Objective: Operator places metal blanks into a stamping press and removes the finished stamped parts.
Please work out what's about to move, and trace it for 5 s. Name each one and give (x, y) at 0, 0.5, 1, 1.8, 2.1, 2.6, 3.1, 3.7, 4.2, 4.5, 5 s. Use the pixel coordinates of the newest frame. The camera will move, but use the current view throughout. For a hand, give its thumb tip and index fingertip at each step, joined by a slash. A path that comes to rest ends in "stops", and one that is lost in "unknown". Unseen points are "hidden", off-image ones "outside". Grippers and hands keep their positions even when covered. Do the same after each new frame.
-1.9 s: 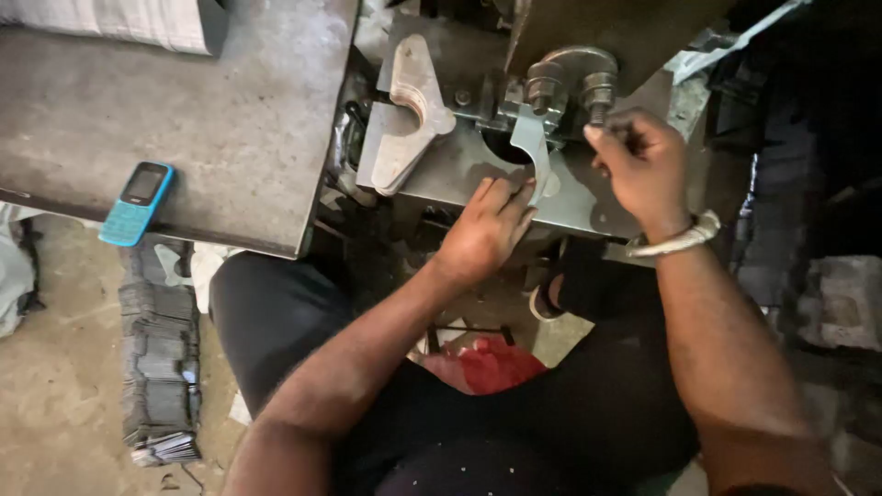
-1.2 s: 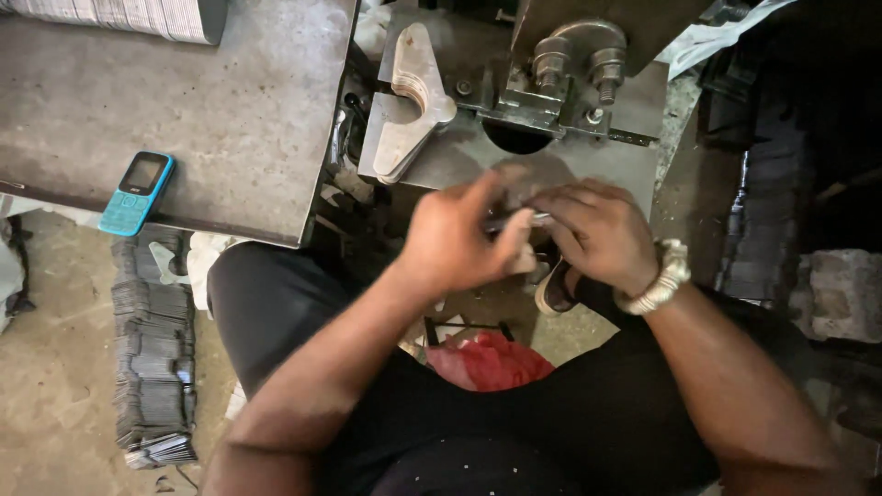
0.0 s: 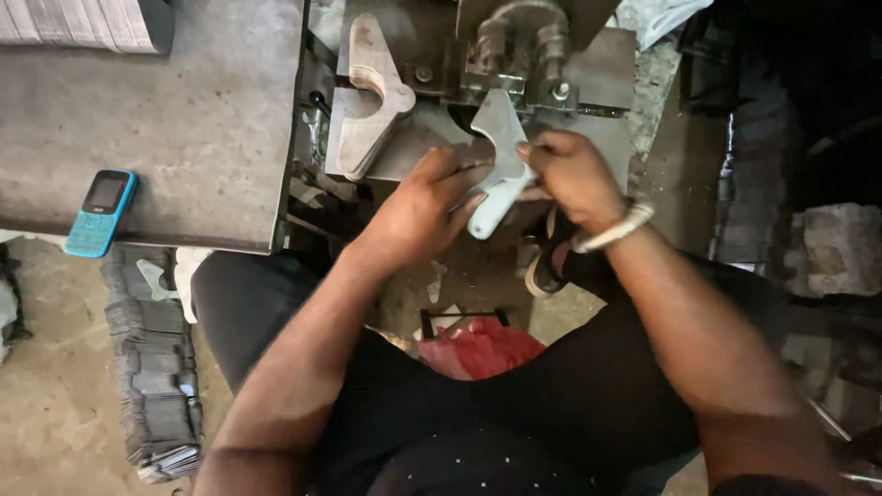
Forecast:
grey notched metal plate: (510, 179) (610, 103) (605, 102) (605, 102) (605, 102) (605, 102) hidden hidden hidden hidden hidden
grey notched metal plate: (504, 142) (509, 135) (506, 140) (506, 149) (505, 149) (499, 173) (609, 106) (602, 107) stops
grey notched metal plate: (394, 96) (394, 96) (394, 96) (394, 96) (394, 96) (496, 139) (510, 136) (505, 143) (512, 184) (504, 151) (505, 150)
grey notched metal plate: hidden hidden hidden hidden hidden (383, 98) (383, 98) (383, 98) (383, 98) (383, 98) (446, 131)
left hand: (479, 203)/(489, 165) (502, 189)/(501, 151) (500, 195)/(500, 157) (379, 138)/(365, 105) (373, 126)/(366, 97) (468, 192)/(476, 166) (502, 189)/(503, 155) (497, 194)/(501, 163) (402, 139)/(389, 110) (380, 139)/(366, 109) (432, 181)/(434, 147)
right hand: (524, 142)/(522, 152) (606, 95)/(609, 102) (549, 158)/(528, 125) (507, 122)/(497, 136) (505, 123)/(496, 138) (515, 142)/(510, 150) (614, 87)/(618, 82) (515, 189)/(492, 146) (507, 179)/(502, 186) (501, 123)/(495, 137) (503, 126)/(494, 141)

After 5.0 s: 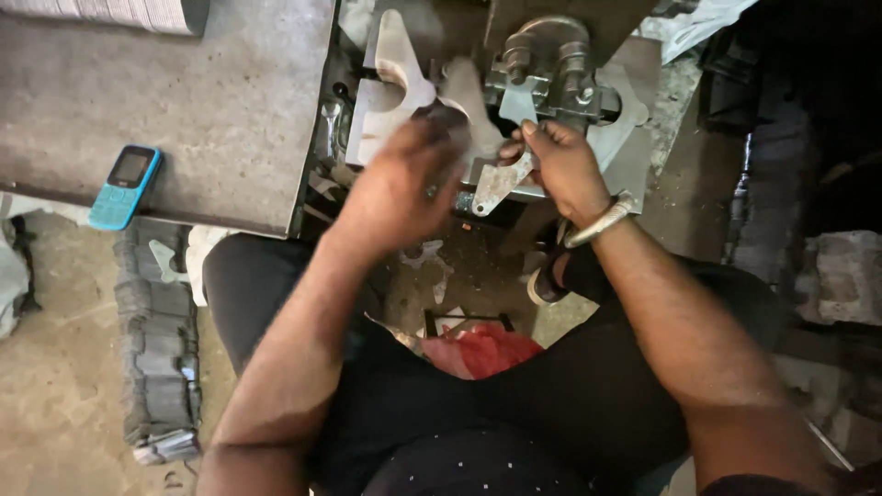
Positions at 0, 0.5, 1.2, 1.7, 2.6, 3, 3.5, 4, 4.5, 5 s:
grey notched metal plate: (526, 149) (639, 145) (630, 104) (630, 104) (630, 104) (630, 104) hidden hidden hidden hidden
grey notched metal plate: (475, 121) (534, 133) (531, 138) (508, 200) (519, 151) (574, 172) (624, 111) (631, 111) stops
grey notched metal plate: (416, 90) (416, 90) (416, 90) (416, 90) (445, 99) (528, 139) (531, 134) (528, 130) (533, 181) (522, 154)
left hand: (457, 171)/(462, 137) (524, 181)/(526, 149) (519, 188)/(523, 154) (497, 192)/(483, 170) (430, 142)/(428, 108) (512, 187)/(521, 158) (516, 191)/(519, 154) (517, 191)/(522, 158) (415, 131)/(401, 97) (392, 131)/(390, 95)
right hand: (527, 124)/(516, 140) (647, 135)/(642, 130) (580, 147)/(568, 118) (527, 204)/(514, 179) (525, 125)/(516, 132) (590, 164)/(585, 159) (637, 94)/(644, 94) (547, 167)/(534, 126) (528, 170)/(520, 180) (525, 122)/(514, 139)

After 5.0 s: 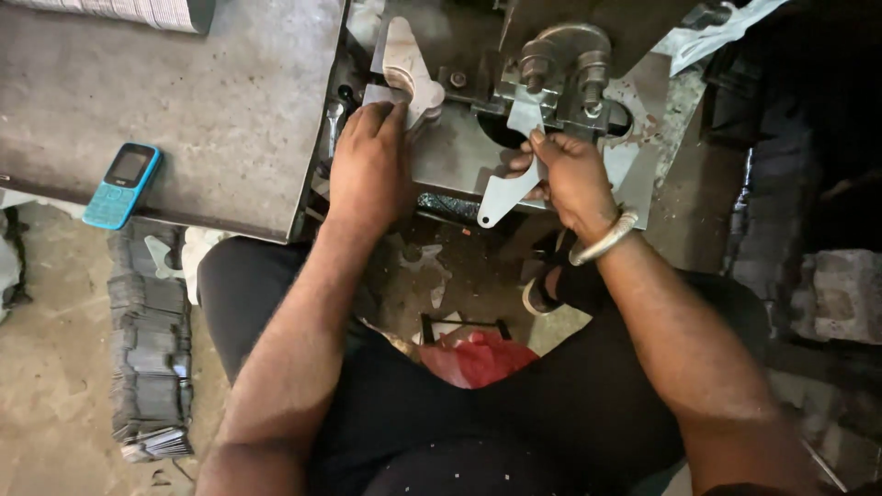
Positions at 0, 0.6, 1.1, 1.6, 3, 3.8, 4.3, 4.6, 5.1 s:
grey notched metal plate: (532, 163) (582, 189) (637, 122) (649, 113) (649, 113) hidden hidden hidden hidden
grey notched metal plate: (423, 91) (539, 152) (540, 147) (540, 147) (537, 162) (637, 123) (649, 117) stops
grey notched metal plate: hidden (424, 98) (424, 98) (424, 98) (439, 98) (540, 150) (539, 147) (516, 207) (533, 161)
left hand: (402, 136)/(401, 100) (520, 199)/(529, 170) (525, 199)/(531, 163) (524, 201)/(531, 165) (437, 151)/(433, 115) (527, 197)/(530, 162) (524, 205)/(531, 174) (506, 194)/(505, 155) (394, 155)/(397, 108)
right hand: (536, 130)/(524, 147) (596, 169)/(588, 168) (645, 100)/(657, 97) (582, 151)/(613, 128) (543, 138)/(533, 146) (647, 102)/(649, 101) (555, 186)/(546, 146) (547, 211)/(527, 182) (536, 136)/(526, 154)

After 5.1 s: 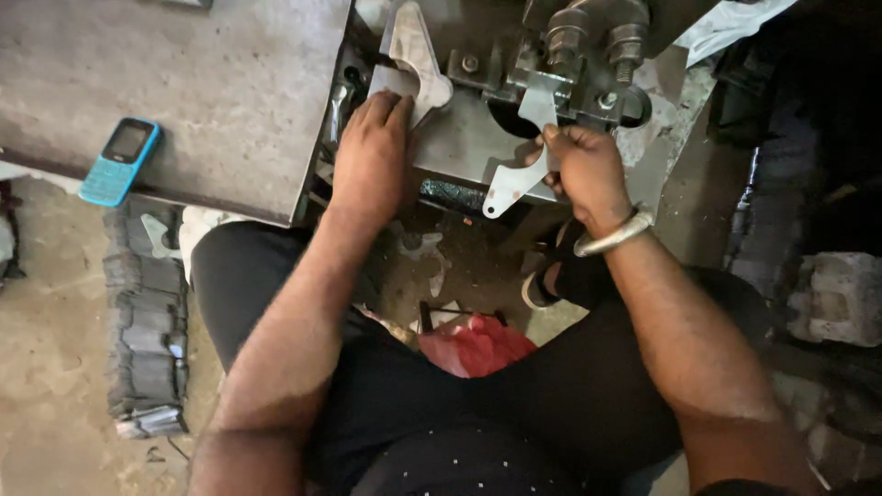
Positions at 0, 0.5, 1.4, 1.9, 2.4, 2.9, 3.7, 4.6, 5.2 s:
grey notched metal plate: (543, 154) (545, 159) (662, 114) (662, 114) (662, 114) (662, 114) hidden hidden hidden
grey notched metal plate: (431, 85) (512, 128) (551, 138) (549, 134) (547, 161) (307, 242) (672, 128) (673, 99) (673, 99)
grey notched metal plate: hidden (435, 87) (435, 87) (435, 87) (435, 87) (435, 87) (566, 123) (566, 128) (548, 140)
left hand: (402, 144)/(407, 95) (490, 186)/(501, 147) (534, 193)/(546, 157) (534, 199)/(536, 167) (413, 137)/(409, 96) (181, 290)/(153, 271) (547, 178)/(555, 145) (546, 195)/(553, 172) (419, 117)/(411, 80)
right hand: (547, 129)/(536, 147) (553, 131)/(542, 146) (669, 101)/(698, 79) (545, 196)/(538, 149) (549, 135)/(536, 144) (290, 199)/(291, 228) (686, 115)/(679, 118) (556, 191)/(547, 150) (553, 110)/(541, 126)

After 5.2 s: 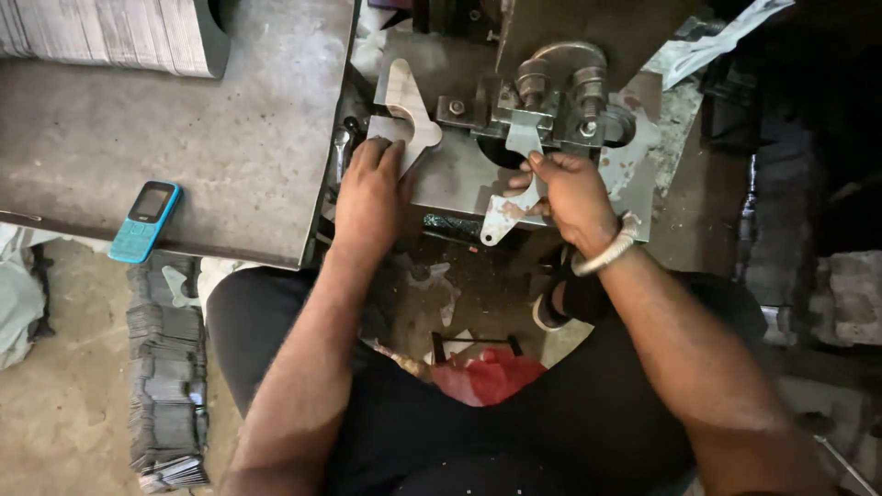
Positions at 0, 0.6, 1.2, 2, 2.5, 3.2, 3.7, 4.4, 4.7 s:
grey notched metal plate: (531, 182) (529, 184) (644, 143) (644, 138) (644, 138) (644, 138) hidden hidden hidden
grey notched metal plate: (422, 131) (508, 169) (541, 170) (533, 170) (535, 192) (535, 184) (663, 170) (646, 139) (646, 139)
rusty notched metal plate: hidden (423, 134) (423, 134) (423, 134) (423, 134) (478, 153) (544, 175) (539, 177) (525, 186)
left hand: (407, 173)/(396, 142) (474, 211)/(489, 184) (527, 225)/(533, 189) (517, 243)/(527, 208) (407, 170)/(398, 145) (454, 201)/(460, 170) (530, 222)/(540, 187) (526, 227)/(536, 193) (522, 242)/(522, 215)
right hand: (532, 155)/(523, 169) (540, 162)/(530, 172) (660, 126)/(661, 117) (534, 225)/(523, 181) (535, 174)/(524, 186) (541, 162)/(532, 170) (673, 148)/(670, 154) (592, 181)/(588, 150) (536, 225)/(523, 195)

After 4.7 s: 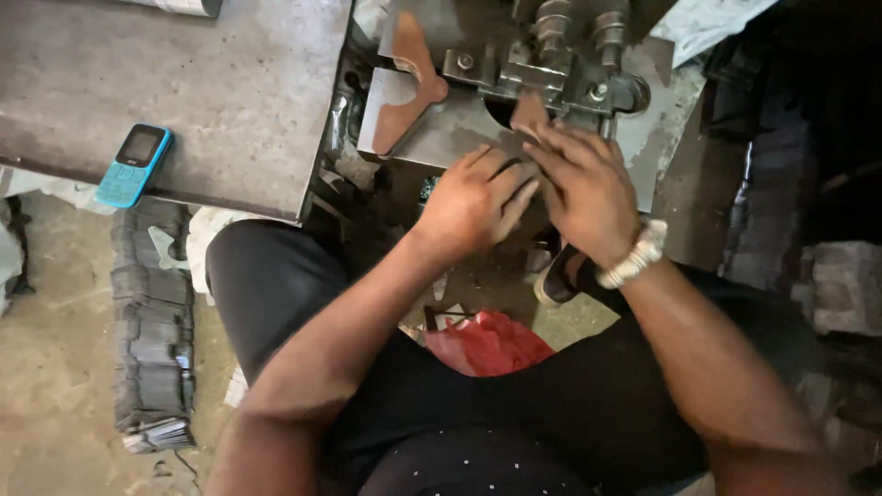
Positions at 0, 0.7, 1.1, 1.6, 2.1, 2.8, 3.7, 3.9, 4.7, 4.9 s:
rusty notched metal plate: (537, 132) (541, 142) (543, 143) (664, 119) (665, 94) (665, 94) (665, 94) (665, 94) hidden hidden
rusty notched metal plate: (430, 87) (430, 87) (503, 117) (551, 129) (549, 126) (523, 204) (539, 142) (542, 168) (659, 108) (653, 101)
rusty notched metal plate: hidden hidden (433, 85) (433, 85) (433, 85) (433, 85) (471, 88) (538, 127) (546, 131) (546, 130)
left hand: (529, 194)/(531, 166) (409, 122)/(409, 93) (476, 162)/(485, 132) (541, 181)/(550, 148) (535, 179)/(546, 140) (475, 142)/(477, 101) (456, 134)/(462, 109) (504, 172)/(508, 146) (530, 185)/(538, 147) (521, 188)/(537, 158)
right hand: (544, 178)/(533, 145) (547, 121)/(533, 135) (549, 123)/(537, 132) (677, 108)/(672, 112) (663, 94)/(671, 83) (535, 189)/(535, 182) (542, 117)/(531, 125) (562, 135)/(552, 139) (671, 76)/(675, 75) (667, 78)/(674, 72)

